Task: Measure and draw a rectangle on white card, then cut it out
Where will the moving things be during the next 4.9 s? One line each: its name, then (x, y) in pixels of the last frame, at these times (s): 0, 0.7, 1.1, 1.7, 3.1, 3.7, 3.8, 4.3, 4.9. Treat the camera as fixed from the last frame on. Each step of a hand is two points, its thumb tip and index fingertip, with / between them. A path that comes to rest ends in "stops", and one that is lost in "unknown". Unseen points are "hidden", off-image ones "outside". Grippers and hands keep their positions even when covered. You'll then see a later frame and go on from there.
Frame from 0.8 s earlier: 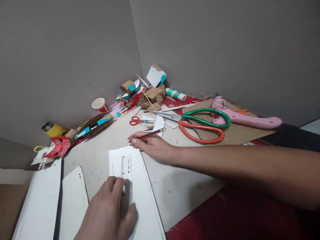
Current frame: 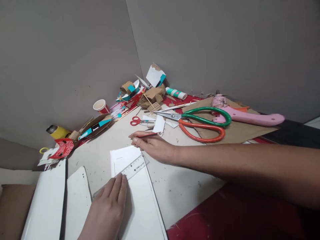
clear plastic ruler: (122, 175) (123, 163) (125, 167) (124, 167) (129, 175) (131, 178) stops
red and black pencil: (147, 135) (144, 145) (143, 144) (136, 148) (159, 156) (173, 179) (173, 179) (173, 176) (174, 176)
left hand: (110, 197)/(125, 179) (140, 187)/(131, 160) (141, 193)/(133, 164) (141, 189)/(133, 164) (152, 218)/(134, 178) (154, 223)/(135, 184) (154, 222)/(135, 183) (152, 223)/(136, 180) (153, 225)/(134, 180)
right hand: (134, 139)/(129, 141) (131, 145)/(126, 141) (131, 146)/(125, 143) (127, 152)/(122, 147) (141, 156)/(133, 151) (154, 175)/(146, 170) (155, 174)/(147, 170) (156, 171)/(147, 167) (156, 170)/(148, 167)

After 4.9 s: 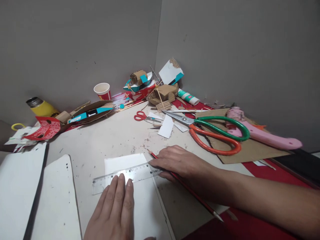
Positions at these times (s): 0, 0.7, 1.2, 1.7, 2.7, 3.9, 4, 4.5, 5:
red and black pencil: (183, 185) (182, 184) (183, 183) (207, 174) (121, 148) (113, 148) (113, 148) (119, 146) (131, 145)
left hand: (145, 237)/(132, 182) (144, 235)/(133, 181) (142, 234)/(135, 181) (147, 233)/(135, 182) (147, 235)/(136, 183) (150, 236)/(134, 185) (150, 236)/(134, 184) (154, 235)/(134, 184) (153, 237)/(135, 185)
right hand: (160, 174)/(150, 168) (161, 173)/(150, 168) (164, 173)/(151, 169) (161, 163)/(148, 159) (105, 161)/(114, 168) (103, 163)/(112, 168) (104, 163)/(113, 168) (112, 162)/(124, 163) (123, 160)/(135, 161)

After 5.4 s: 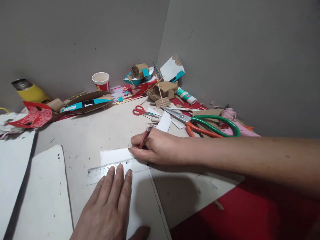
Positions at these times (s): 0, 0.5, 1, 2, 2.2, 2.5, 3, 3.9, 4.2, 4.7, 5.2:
clear plastic ruler: (122, 169) (122, 168) (133, 181) (127, 167) (127, 167) (127, 168) (124, 168) stops
red and black pencil: (145, 138) (158, 142) (189, 149) (169, 139) (169, 139) (168, 138) (153, 138) (132, 134) (141, 129) (142, 130) (123, 141)
left hand: (145, 223)/(131, 175) (144, 224)/(132, 174) (140, 227)/(136, 190) (145, 222)/(133, 174) (144, 223)/(133, 175) (145, 222)/(131, 174) (143, 222)/(130, 175) (140, 222)/(129, 173) (136, 218)/(129, 171) (135, 218)/(128, 172) (139, 220)/(128, 173)
right hand: (132, 151)/(146, 153) (142, 150)/(158, 153) (153, 141)/(147, 145) (150, 147)/(151, 152) (150, 147)/(152, 152) (146, 147)/(149, 153) (133, 151)/(136, 155) (118, 148)/(120, 152) (124, 142)/(127, 145) (126, 141)/(129, 144) (112, 156)/(115, 160)

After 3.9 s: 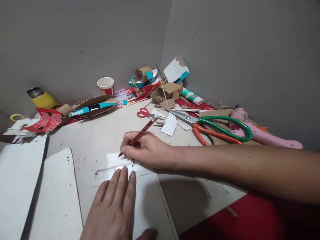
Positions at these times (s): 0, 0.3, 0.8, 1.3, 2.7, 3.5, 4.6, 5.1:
clear plastic ruler: (130, 171) (129, 171) (128, 171) (129, 172) (128, 172) (128, 170) hidden (167, 205)
red and black pencil: (138, 137) (146, 132) (147, 133) (129, 144) (119, 137) (144, 130) (193, 138) (191, 149)
left hand: (148, 226)/(135, 176) (144, 222)/(136, 174) (143, 221)/(134, 174) (147, 224)/(135, 175) (148, 221)/(135, 175) (146, 225)/(135, 175) unknown
right hand: (124, 151)/(126, 155) (130, 144)/(133, 148) (131, 144)/(135, 147) (118, 159)/(121, 162) (122, 155)/(126, 156) (145, 148)/(151, 154) (164, 139)/(157, 140) (166, 141)/(154, 141)

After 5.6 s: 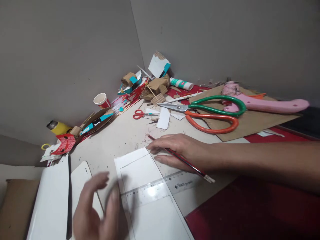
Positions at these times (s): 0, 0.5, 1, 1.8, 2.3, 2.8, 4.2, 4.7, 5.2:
clear plastic ruler: (156, 191) (156, 191) (156, 191) hidden hidden hidden hidden hidden (145, 183)
red and black pencil: (180, 158) (174, 152) (172, 123) (179, 164) (187, 131) (181, 147) (213, 149) (215, 141) (218, 122)
white card with pencil lines: (149, 199) (149, 194) (148, 182) (129, 141) (129, 159) (138, 162) stops
right hand: (156, 157)/(149, 154) (154, 155)/(145, 143) (151, 135)/(153, 134) (149, 178)/(147, 179) (155, 138)/(151, 140) (157, 167)/(157, 164) (177, 164)/(179, 168) (172, 155)/(174, 156) (172, 136)/(177, 138)

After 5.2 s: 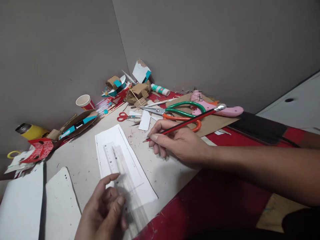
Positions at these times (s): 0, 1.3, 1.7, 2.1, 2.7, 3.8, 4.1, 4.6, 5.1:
clear plastic ruler: (123, 183) (135, 171) stops
red and black pencil: (182, 125) (172, 160) (173, 165) (173, 165) (176, 152) (172, 170) (171, 172) (171, 171) (172, 168)
left hand: (124, 187)/(117, 174) (143, 198)/(139, 167) (144, 199)/(140, 168) (145, 197)/(140, 167) stops
right hand: (149, 138)/(153, 140) (153, 173)/(155, 175) (153, 174)/(153, 178) (153, 174)/(151, 177) (153, 166)/(155, 167) (151, 176)/(153, 175) (155, 180)/(156, 180) (154, 178)/(155, 179) (153, 176)/(155, 177)

